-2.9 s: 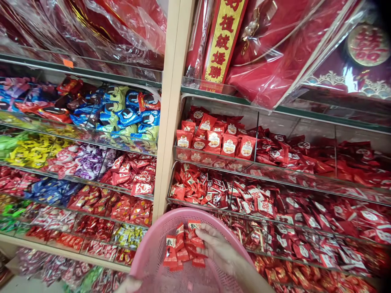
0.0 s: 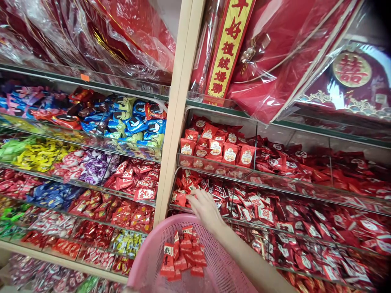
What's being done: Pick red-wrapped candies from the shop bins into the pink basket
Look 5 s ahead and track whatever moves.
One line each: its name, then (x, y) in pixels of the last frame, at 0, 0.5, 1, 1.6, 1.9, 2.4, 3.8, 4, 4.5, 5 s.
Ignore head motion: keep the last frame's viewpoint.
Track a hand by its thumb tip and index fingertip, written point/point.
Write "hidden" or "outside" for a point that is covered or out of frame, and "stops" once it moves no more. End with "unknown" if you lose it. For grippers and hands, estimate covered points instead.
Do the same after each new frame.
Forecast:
pink plastic basket: hidden hidden (190, 260) (193, 265) (197, 268) (198, 271) (201, 274) (201, 275) (199, 274) (198, 270)
red candy with cream label: hidden hidden (200, 195) (200, 218) (191, 232) (170, 253) (184, 246) (184, 243) (181, 241) (180, 243)
right hand: (191, 203)/(186, 200) (184, 203)/(184, 204) (202, 198)/(203, 203) (205, 227)/(207, 224) (202, 234)/(202, 239) (171, 263)/(175, 266) (184, 255)/(183, 267) (186, 253)/(184, 264) (182, 246)/(184, 260) (184, 239)/(187, 260)

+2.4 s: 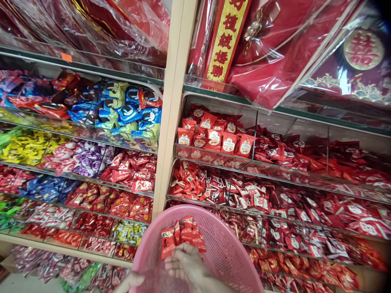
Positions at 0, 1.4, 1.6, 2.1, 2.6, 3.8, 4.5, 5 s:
red candy with cream label: (169, 240) (182, 233) (182, 231) (179, 229) (178, 231) hidden hidden hidden
left hand: (155, 277)/(144, 290) (155, 284)/(147, 291) (154, 284)/(146, 292) (151, 280)/(145, 290) (154, 275)/(146, 288) (150, 275)/(144, 287) (152, 278)/(145, 286) (144, 276)/(147, 286)
right hand: (170, 249)/(174, 252) (183, 242)/(182, 252) (184, 239)/(183, 250) (181, 233)/(182, 246) (182, 227)/(186, 247) (193, 191)/(191, 188) (201, 190)/(197, 189) (193, 191)/(191, 179)

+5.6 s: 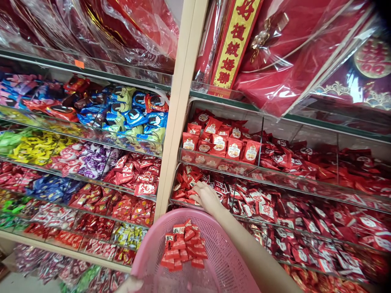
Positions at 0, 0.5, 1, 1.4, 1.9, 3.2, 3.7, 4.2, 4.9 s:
red candy with cream label: hidden (196, 186) (199, 235) (204, 231) hidden (206, 240) (207, 246) (208, 251) hidden
left hand: (150, 282)/(146, 292) (150, 283)/outside (149, 282)/outside (150, 285)/outside (143, 286)/outside outside (138, 292)/outside outside (144, 291)/outside
right hand: (191, 196)/(193, 194) (193, 188)/(192, 185) (199, 225)/(199, 226) (207, 230)/(209, 227) unknown

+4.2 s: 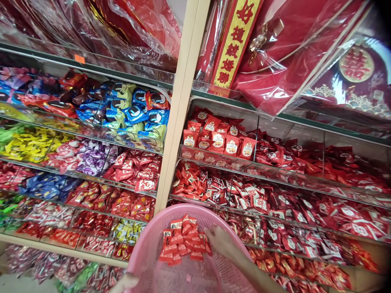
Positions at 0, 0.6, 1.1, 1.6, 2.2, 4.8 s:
red candy with cream label: hidden hidden hidden (195, 177) (205, 215) hidden
right hand: (207, 228)/(209, 238) (198, 189)/(196, 189) (193, 185)/(193, 178) (192, 182)/(195, 171) (205, 218)/(208, 213) unknown

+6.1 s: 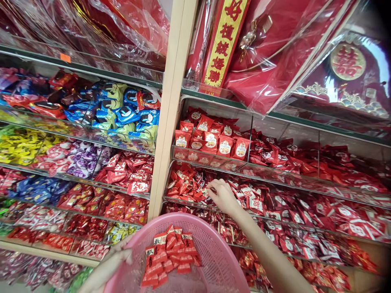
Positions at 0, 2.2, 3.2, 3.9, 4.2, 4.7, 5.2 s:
pink plastic basket: (180, 260) (175, 252) (178, 247) (181, 256) (180, 259) (177, 266) (176, 269)
red candy with cream label: hidden hidden (195, 184) (189, 199) (184, 221) (185, 229) (183, 232)
left hand: (132, 261)/(147, 231) (127, 265)/(138, 229) (130, 261)/(132, 230) (132, 260)/(141, 227) (130, 265)/(137, 232) (126, 272)/(133, 237) (124, 274)/(135, 238)

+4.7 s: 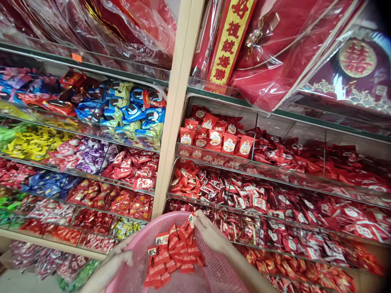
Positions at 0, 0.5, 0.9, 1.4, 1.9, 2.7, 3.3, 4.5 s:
pink plastic basket: (181, 259) (180, 262) (181, 262) (180, 262) (183, 257) (181, 250) (182, 250) (180, 259)
red candy with cream label: (189, 225) (187, 227) (182, 227) (179, 231) hidden hidden hidden hidden
red candy with cream label: hidden hidden hidden hidden hidden hidden (200, 181) (183, 231)
left hand: (133, 262)/(138, 231) (131, 265)/(140, 232) (131, 263)/(140, 232) (132, 262)/(143, 232) (134, 258)/(139, 232) (135, 254)/(143, 227) (135, 253)/(141, 227) (136, 257)/(146, 241)
right hand: (194, 216)/(195, 224) (188, 214)/(186, 219) (184, 217)/(184, 215) (181, 221)/(185, 216) (191, 191)/(193, 194) (199, 183)/(200, 184) (203, 173)/(204, 180) (190, 236)/(187, 237)

